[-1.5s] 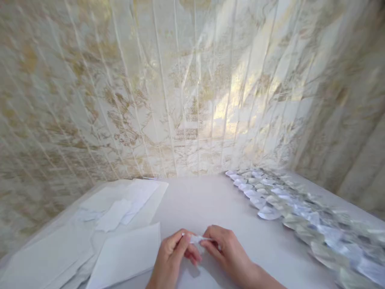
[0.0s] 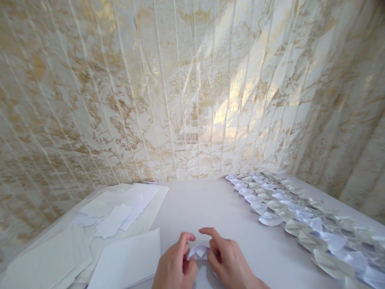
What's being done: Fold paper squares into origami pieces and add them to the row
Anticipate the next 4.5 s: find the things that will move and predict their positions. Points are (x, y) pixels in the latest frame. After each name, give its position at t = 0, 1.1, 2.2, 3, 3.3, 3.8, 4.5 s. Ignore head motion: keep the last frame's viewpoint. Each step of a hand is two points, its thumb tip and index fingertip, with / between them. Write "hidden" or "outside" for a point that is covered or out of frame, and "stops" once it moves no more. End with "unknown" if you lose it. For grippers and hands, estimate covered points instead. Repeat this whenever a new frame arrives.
white folded origami piece: (199, 252) (199, 253) (202, 254) (203, 256) (203, 255) (200, 263) (270, 229)
left hand: (188, 257)/(195, 243) (187, 260)/(195, 249) (190, 253)/(198, 252) (188, 255)/(198, 249) (190, 253)/(198, 250) (188, 244)/(196, 245) (186, 243)/(196, 246)
right hand: (211, 252)/(199, 236) (212, 255)/(199, 239) (213, 252)/(202, 241) (212, 251)/(200, 239) (211, 249)/(200, 241) (202, 261)/(200, 255) (271, 224)/(271, 233)

